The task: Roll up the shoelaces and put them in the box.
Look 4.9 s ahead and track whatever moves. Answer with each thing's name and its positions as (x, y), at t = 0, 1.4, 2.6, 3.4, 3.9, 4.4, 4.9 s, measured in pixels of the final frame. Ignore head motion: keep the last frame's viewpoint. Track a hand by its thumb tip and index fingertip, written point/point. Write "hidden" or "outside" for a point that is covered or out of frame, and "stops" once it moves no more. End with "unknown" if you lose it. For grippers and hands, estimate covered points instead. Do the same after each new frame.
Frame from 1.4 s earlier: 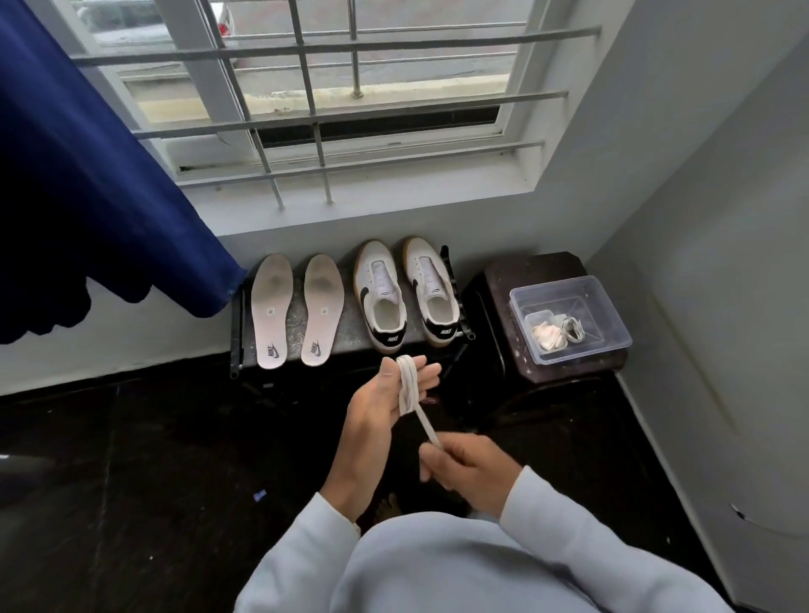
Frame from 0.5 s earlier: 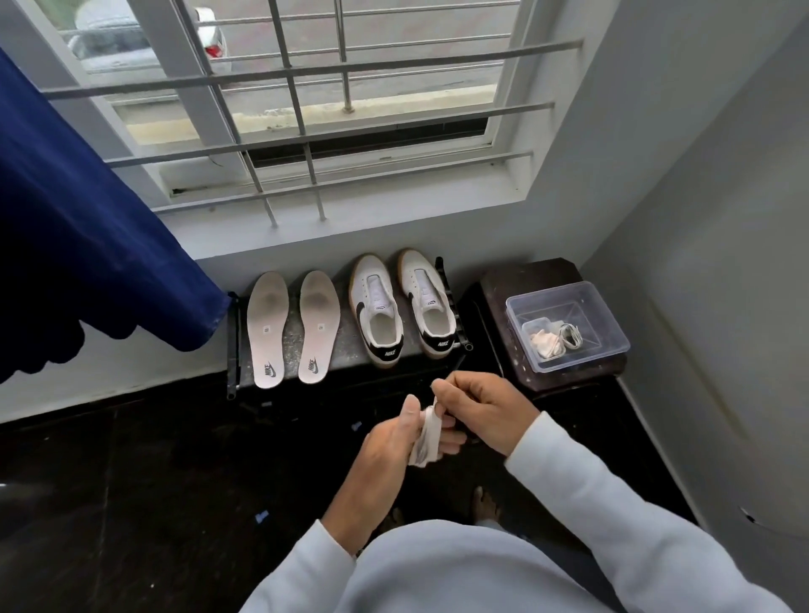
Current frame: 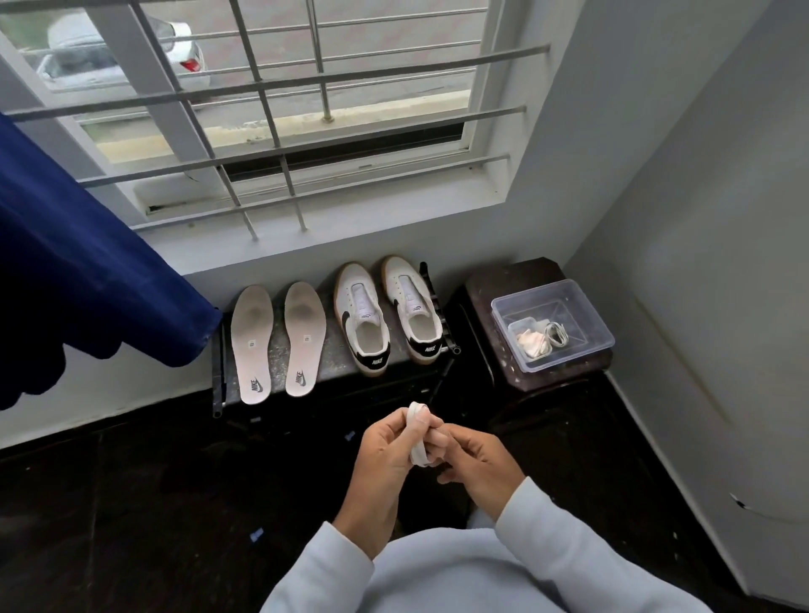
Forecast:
white shoelace: (417, 434) (598, 315) (578, 328) stops
left hand: (429, 411)/(445, 428) (629, 275)/(638, 295) (518, 354)/(527, 357) (513, 369)/(515, 364) (443, 442)/(428, 433) (325, 571)/(294, 553) (214, 581)/(185, 575)
right hand: (432, 430)/(411, 439) (616, 304)/(606, 303) (591, 317)/(595, 326) (585, 326)/(592, 320) (517, 397)/(519, 373) (379, 513)/(379, 456) (243, 556)/(245, 498)

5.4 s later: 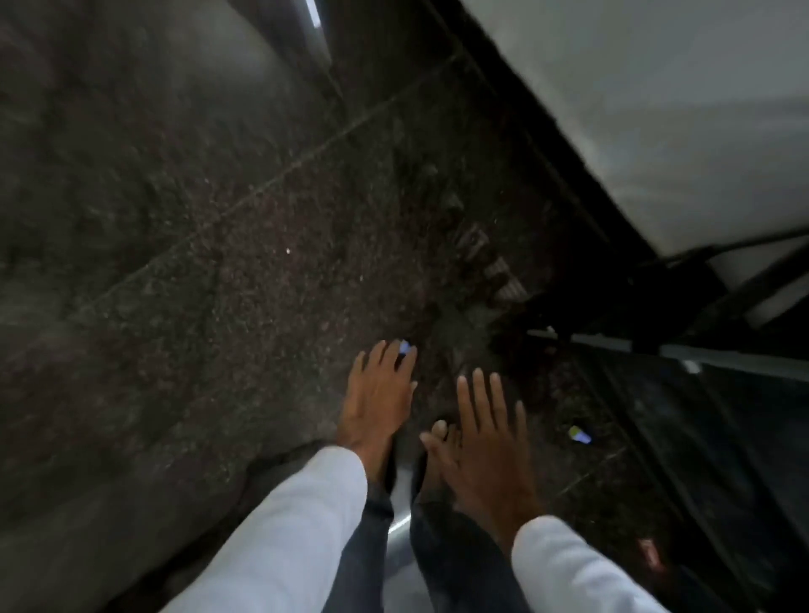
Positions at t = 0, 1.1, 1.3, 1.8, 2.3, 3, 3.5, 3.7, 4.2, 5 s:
small blue plastic cap: (403, 346) (460, 414) (527, 516) hidden hidden outside outside stops
left hand: (413, 377)/(413, 340) (456, 428)/(461, 409) (520, 539)/(531, 506) unknown
right hand: (425, 431)/(462, 386) (472, 431)/(488, 394) (547, 560)/(562, 522) unknown

